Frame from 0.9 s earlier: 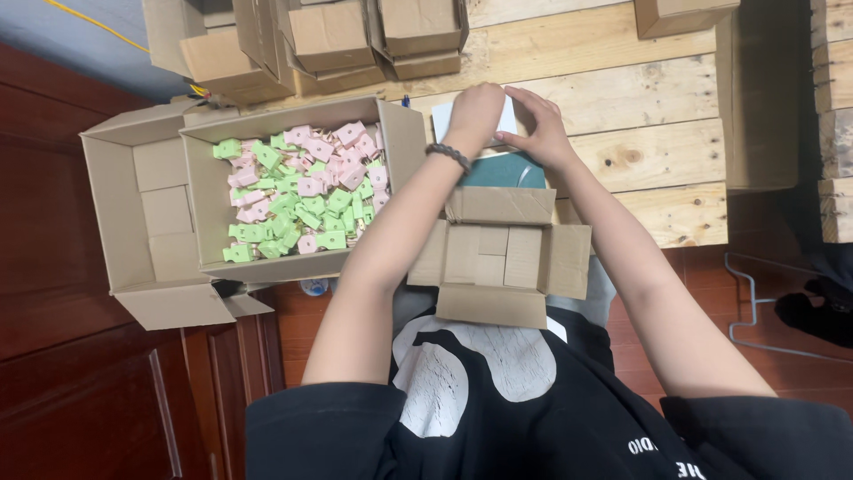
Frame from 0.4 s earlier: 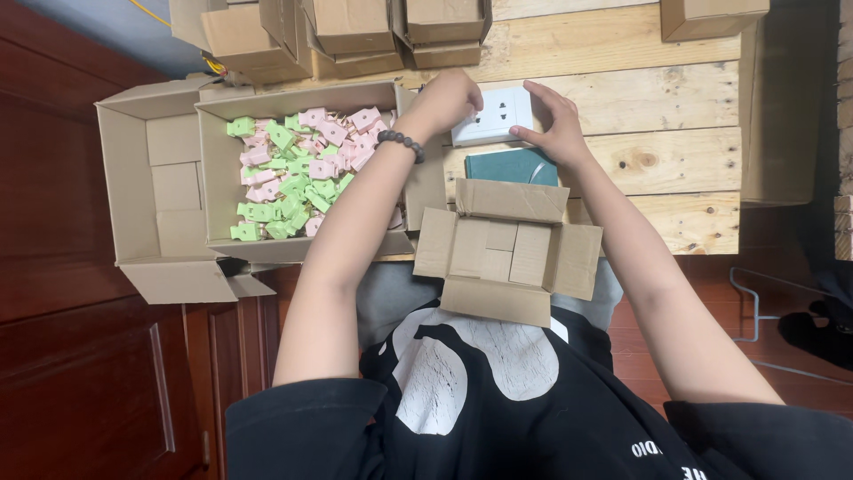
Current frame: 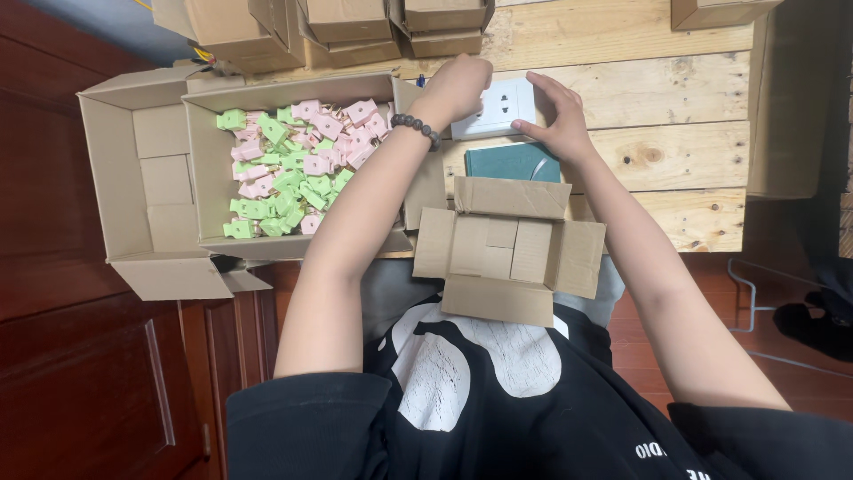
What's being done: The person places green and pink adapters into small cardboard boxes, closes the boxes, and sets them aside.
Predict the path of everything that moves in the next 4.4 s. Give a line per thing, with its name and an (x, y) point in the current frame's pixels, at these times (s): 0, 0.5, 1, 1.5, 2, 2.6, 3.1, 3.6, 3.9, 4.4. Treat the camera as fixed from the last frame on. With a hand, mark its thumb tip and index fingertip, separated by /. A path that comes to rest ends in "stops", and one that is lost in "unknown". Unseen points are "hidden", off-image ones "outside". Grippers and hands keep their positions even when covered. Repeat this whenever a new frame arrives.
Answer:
pink plug adapter: hidden (479, 101) (488, 94) (555, 257) (568, 248) (501, 239) (501, 239) (487, 204) (482, 220) (482, 220)
small open cardboard box: (504, 249) (504, 249) (504, 249) (504, 249) (513, 239) (525, 236) (515, 235) (517, 239) (513, 240) (507, 264)
left hand: (470, 101)/(480, 92) (480, 119)/(480, 92) (502, 96)/(481, 82) (531, 253)/(546, 230) (546, 236)/(543, 232) (479, 246)/(490, 219) (480, 265)/(484, 237) (508, 253)/(505, 226) (480, 222)/(475, 198) (352, 180)/(367, 181)
right hand: (512, 124)/(526, 76) (514, 128)/(527, 77) (516, 130)/(532, 80) (617, 232)/(609, 232) (569, 287)/(573, 275) (585, 207)/(596, 178) (620, 195)/(601, 171) (558, 275)/(585, 230) (560, 277)/(585, 236) (592, 272)/(608, 238)

